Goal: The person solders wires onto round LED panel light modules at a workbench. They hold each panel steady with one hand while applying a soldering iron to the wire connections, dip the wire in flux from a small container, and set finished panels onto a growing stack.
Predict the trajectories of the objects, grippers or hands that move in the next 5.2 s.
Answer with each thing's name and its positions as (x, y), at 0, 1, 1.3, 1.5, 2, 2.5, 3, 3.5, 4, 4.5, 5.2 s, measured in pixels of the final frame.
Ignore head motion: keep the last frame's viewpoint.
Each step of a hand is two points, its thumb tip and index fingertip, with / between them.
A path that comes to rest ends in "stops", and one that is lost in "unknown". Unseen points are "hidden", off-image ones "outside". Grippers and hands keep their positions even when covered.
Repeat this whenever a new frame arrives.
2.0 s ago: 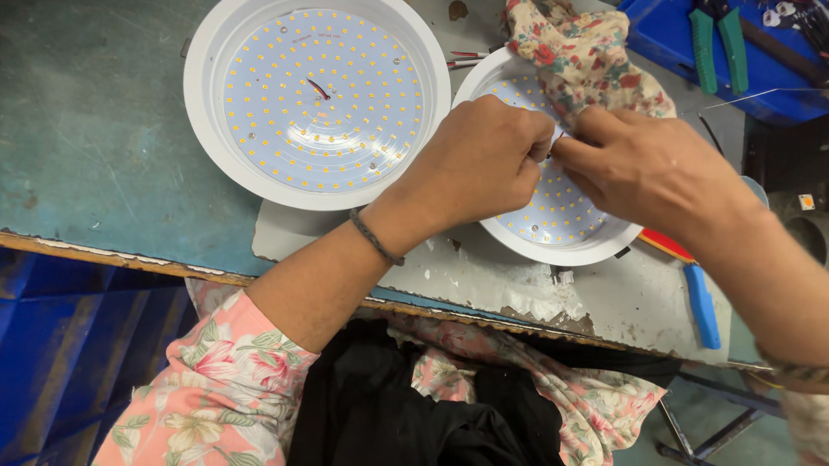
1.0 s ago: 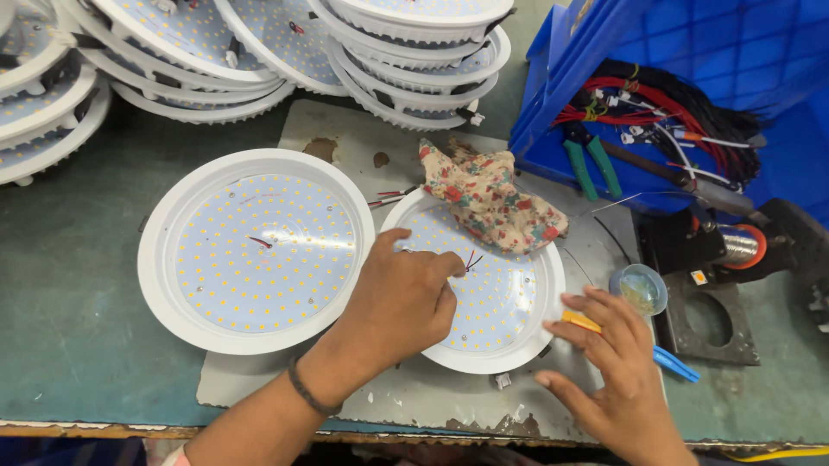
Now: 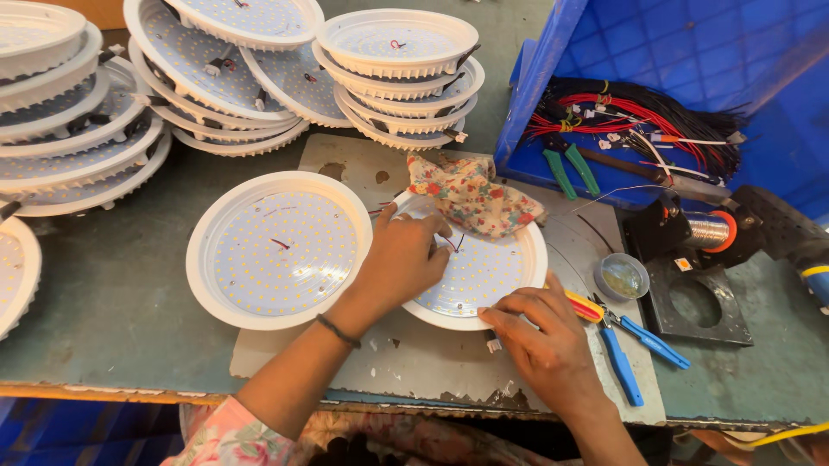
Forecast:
small round flux container: (620, 277) (620, 277) (620, 277) (620, 277) (518, 286) (503, 278) (504, 281) (505, 284) (503, 281) (592, 256) (598, 267)
left hand: (444, 251)/(446, 238) (458, 289)/(458, 286) (458, 308)/(456, 300) (460, 311)/(452, 305) (454, 306)/(461, 303) (464, 293)/(469, 296) (463, 293)/(465, 295) (463, 293)/(464, 297) (467, 295)/(465, 295) (461, 294)/(457, 299) (462, 297)/(460, 304)
right hand: (498, 332)/(485, 313) (477, 390)/(478, 371) (620, 311)/(660, 263) (608, 307)/(653, 243) (515, 323)/(556, 232) (502, 313)/(530, 227) (503, 315)/(533, 232) (502, 318)/(534, 234) (500, 313)/(534, 230) (577, 286)/(661, 220) (606, 287)/(689, 222)

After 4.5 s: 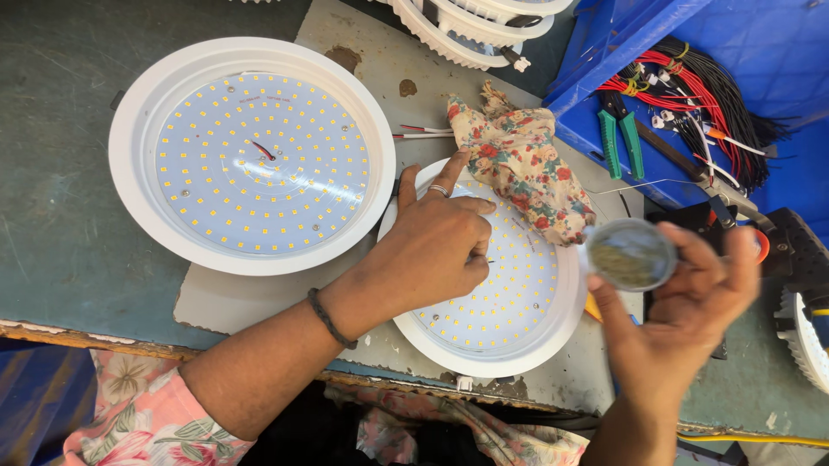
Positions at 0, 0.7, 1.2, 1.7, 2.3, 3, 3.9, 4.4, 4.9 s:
yellow and blue soldering iron: hidden hidden hidden hidden hidden hidden hidden (801, 392) (700, 355)
right hand: (593, 279)/(729, 242) (610, 281)/(729, 242) (632, 320)/(754, 296) (696, 350)/(787, 337) (710, 359)/(784, 348) (790, 388)/(775, 374) (826, 402)/(822, 398) (808, 398)/(785, 381) (707, 340)/(694, 343)

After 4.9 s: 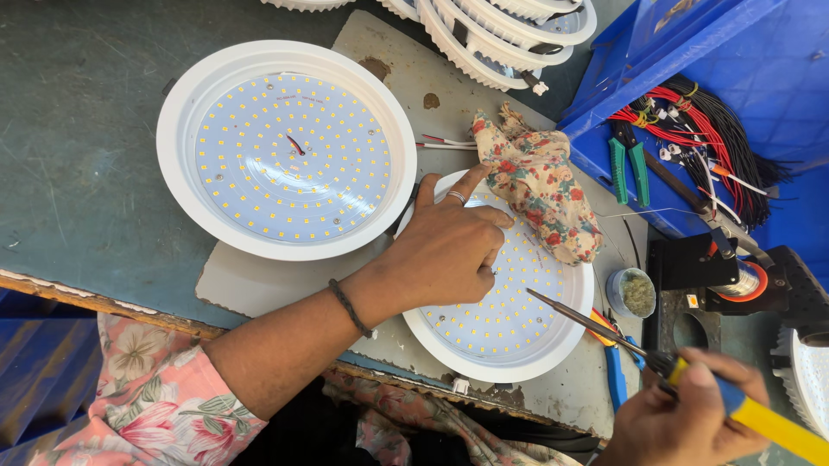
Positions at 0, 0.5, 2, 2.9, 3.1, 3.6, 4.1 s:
round white LED panel: (494, 274) (494, 274) (494, 274) (494, 274) (495, 280) (478, 332) (494, 311)
yellow and blue soldering iron: (693, 379) (663, 340) (653, 352) (649, 366) (629, 352) (583, 327) (608, 327)
left hand: (471, 274)/(470, 274) (469, 272)/(468, 274) (469, 273)/(467, 275) (471, 313)/(478, 283) (474, 403)/(463, 359) (412, 270)/(431, 237) (484, 323)/(503, 303)
right hand: (701, 366)/(688, 369) (647, 320)/(644, 322) (634, 339)/(637, 332) (632, 365)/(655, 343) (611, 352)/(633, 330) (546, 336)/(581, 308) (554, 326)/(615, 303)

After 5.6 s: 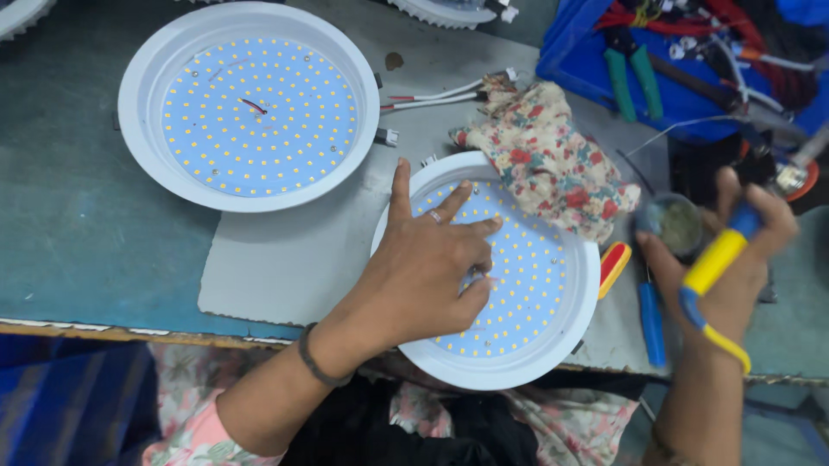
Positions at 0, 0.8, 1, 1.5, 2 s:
small round flux container: (671, 224) (544, 282) (546, 281) (543, 281) (571, 284)
yellow and blue soldering iron: (744, 220) (612, 293) (614, 295) (609, 298) (648, 306)
left hand: (480, 281)/(474, 279) (489, 277)/(487, 265) stops
right hand: (641, 241)/(756, 200) (525, 315)/(603, 269) (527, 316)/(605, 268) (525, 316)/(599, 271) (551, 321)/(647, 281)

